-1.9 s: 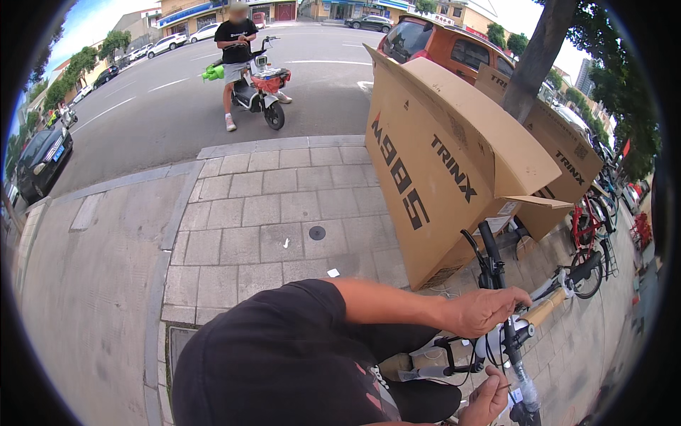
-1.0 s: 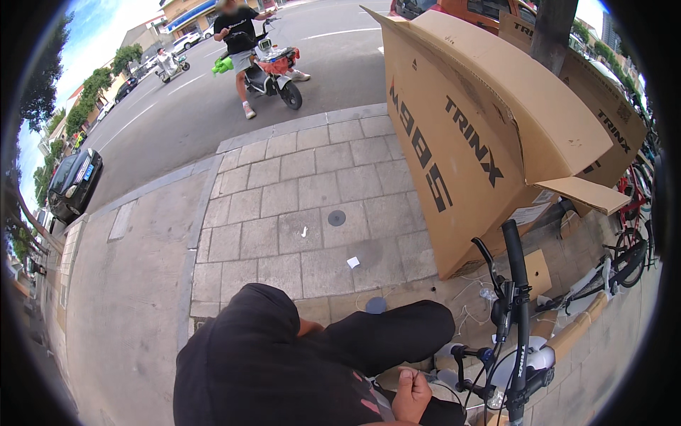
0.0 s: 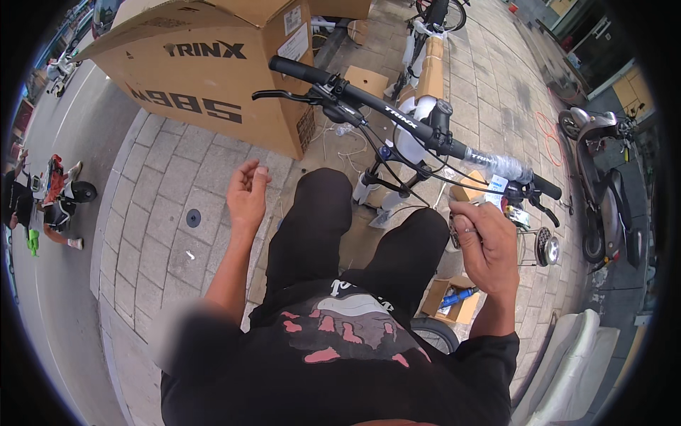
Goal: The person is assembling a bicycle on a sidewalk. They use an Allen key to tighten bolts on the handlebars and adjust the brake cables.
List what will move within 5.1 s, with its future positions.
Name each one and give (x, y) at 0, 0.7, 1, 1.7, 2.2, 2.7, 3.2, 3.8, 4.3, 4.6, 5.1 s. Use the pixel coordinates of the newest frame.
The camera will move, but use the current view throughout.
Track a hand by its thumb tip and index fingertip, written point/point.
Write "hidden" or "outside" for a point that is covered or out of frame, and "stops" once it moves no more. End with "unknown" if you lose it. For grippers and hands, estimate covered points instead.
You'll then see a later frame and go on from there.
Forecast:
left hand: (261, 174)/(258, 166) (414, 142)/(416, 120) (414, 141)/(419, 122) (412, 141)/(429, 121) (417, 143)/(427, 121) (416, 145)/(426, 124) (417, 146)/(429, 124) (419, 146)/(428, 125) (418, 146)/(426, 124) (424, 147)/(432, 122) (426, 150)/(436, 126)
right hand: (457, 221)/(456, 209) (486, 171)/(495, 152) (489, 171)/(497, 157) (487, 173)/(497, 158) (497, 181)/(509, 162) stops

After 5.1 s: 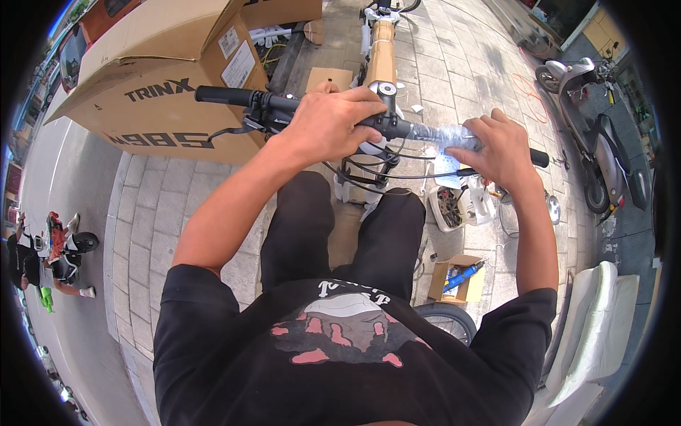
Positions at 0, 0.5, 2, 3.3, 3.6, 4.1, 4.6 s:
silver L-shaped Allen key: hidden (384, 211) (373, 159) (377, 171) (387, 173) (382, 175) (381, 164)
right hand: (460, 151)/(473, 130) (400, 214)/(400, 211) (372, 179)/(360, 178) (364, 182)/(368, 181) (388, 172)/(366, 176) (391, 161)/(381, 162) (375, 174)/(373, 191)

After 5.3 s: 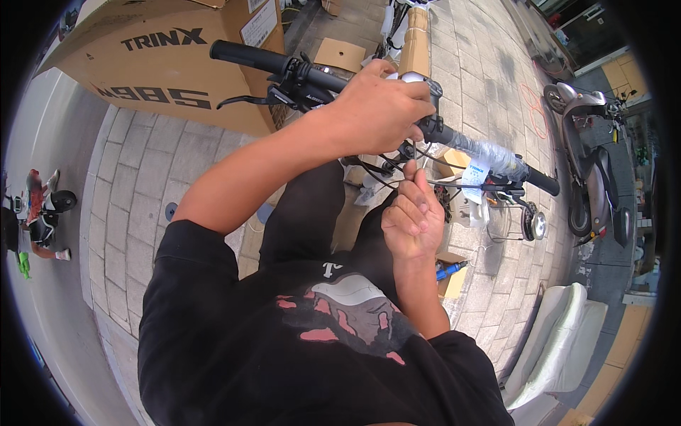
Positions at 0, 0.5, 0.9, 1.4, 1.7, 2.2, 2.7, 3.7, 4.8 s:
silver L-shaped Allen key: (415, 165) (414, 180) (412, 171) (409, 169) (409, 171) (428, 173) (430, 168) (434, 178) (434, 177)
left hand: (416, 133)/(428, 112) (416, 134)/(428, 111) (417, 132)/(429, 110) (413, 131)/(426, 108) (417, 129)/(430, 107) (427, 155)/(426, 168) (426, 147)/(429, 166) (435, 154)/(441, 170) (436, 170)/(442, 181)
right hand: (421, 174)/(408, 163) (411, 177)/(412, 154) (417, 177)/(398, 172) (415, 170)/(400, 162) (416, 177)/(404, 172) (434, 179)/(417, 182) (438, 170)/(428, 176) (430, 208)/(406, 229) (421, 216)/(435, 239)

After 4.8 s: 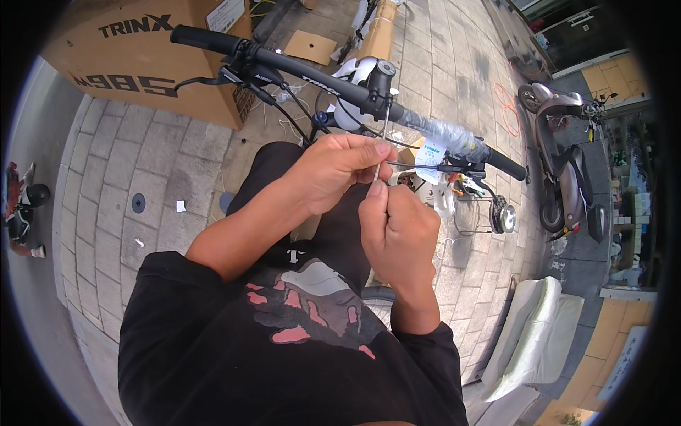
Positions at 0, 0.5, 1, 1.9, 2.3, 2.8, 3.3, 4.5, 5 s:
left hand: (384, 145)/(392, 158) (390, 147)/(389, 156) (396, 146)/(391, 160) (392, 136)/(389, 155) (394, 139)/(391, 159) (392, 136)/(388, 157) (388, 134)/(387, 154) (396, 138)/(386, 157) (390, 148)/(394, 164)
right hand: (365, 191)/(383, 215) (373, 191)/(356, 200) (373, 187)/(342, 200) (382, 185)/(363, 208) (369, 192)/(383, 211) (381, 179)/(354, 198) (355, 193)/(380, 196) (363, 198)/(380, 218) (395, 180)/(375, 211)

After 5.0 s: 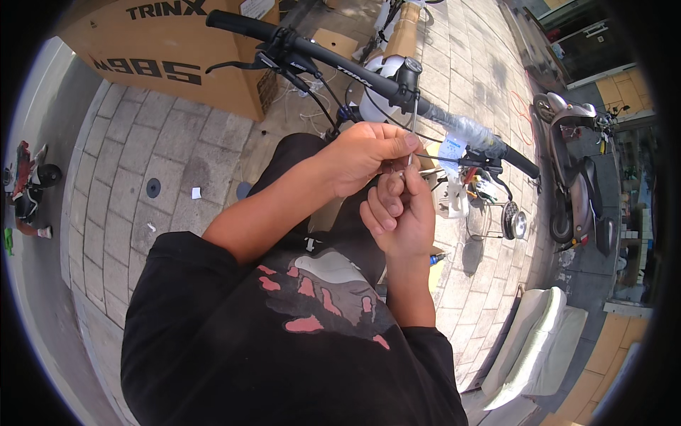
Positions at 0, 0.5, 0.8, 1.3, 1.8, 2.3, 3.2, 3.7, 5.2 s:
silver L-shaped Allen key: (412, 141) (411, 137) (409, 144) (408, 140) (411, 140) (416, 142) (393, 150) (398, 152) (400, 154)
left hand: (414, 137)/(416, 153) (415, 131)/(414, 146) (420, 137)/(414, 150) (420, 134)/(413, 149) (426, 135)/(419, 149) (431, 137)/(425, 151) (402, 136)/(402, 152) (407, 139)/(409, 156) (405, 143)/(407, 162)
right hand: (419, 167)/(400, 195) (422, 166)/(395, 190) (414, 179)/(390, 204) (399, 171)/(387, 191) (388, 179)/(413, 198) (431, 178)/(403, 200) (402, 180)/(386, 202) (412, 180)/(392, 206) (409, 190)/(395, 214)

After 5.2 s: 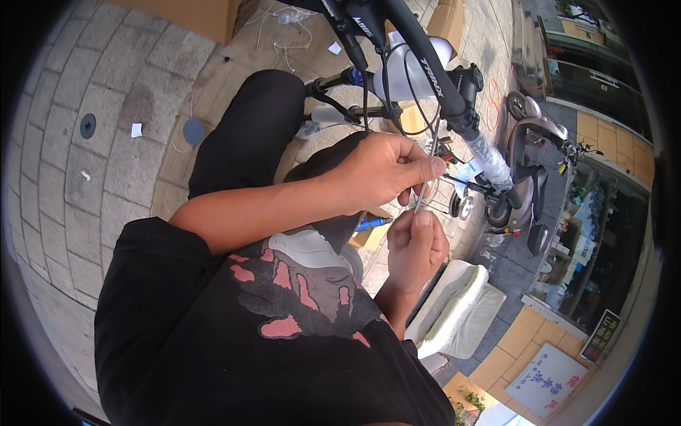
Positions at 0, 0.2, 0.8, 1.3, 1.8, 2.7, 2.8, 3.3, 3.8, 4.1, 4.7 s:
silver L-shaped Allen key: (429, 170) (430, 173) (426, 176) (423, 168) (405, 172) (503, 164) (490, 157) (424, 166) (425, 155) (432, 161) (434, 165)
left hand: (443, 168)/(431, 180) (445, 172)/(433, 182) (438, 170)/(431, 184) (426, 164)/(425, 178) (412, 186)/(402, 188) (439, 148)/(434, 116) (437, 154)/(432, 127) (416, 184)/(403, 201) (406, 161)/(409, 194) (395, 171)/(431, 216) (409, 192)/(418, 220)
right hand: (427, 213)/(405, 231) (426, 217)/(403, 232) (416, 218)/(402, 227) (422, 208)/(391, 222) (404, 202)/(377, 208) (533, 169)/(507, 154) (525, 166)/(496, 154) (450, 125)/(423, 134) (450, 117)/(428, 123) (455, 116)/(435, 124) (456, 112)/(436, 124)

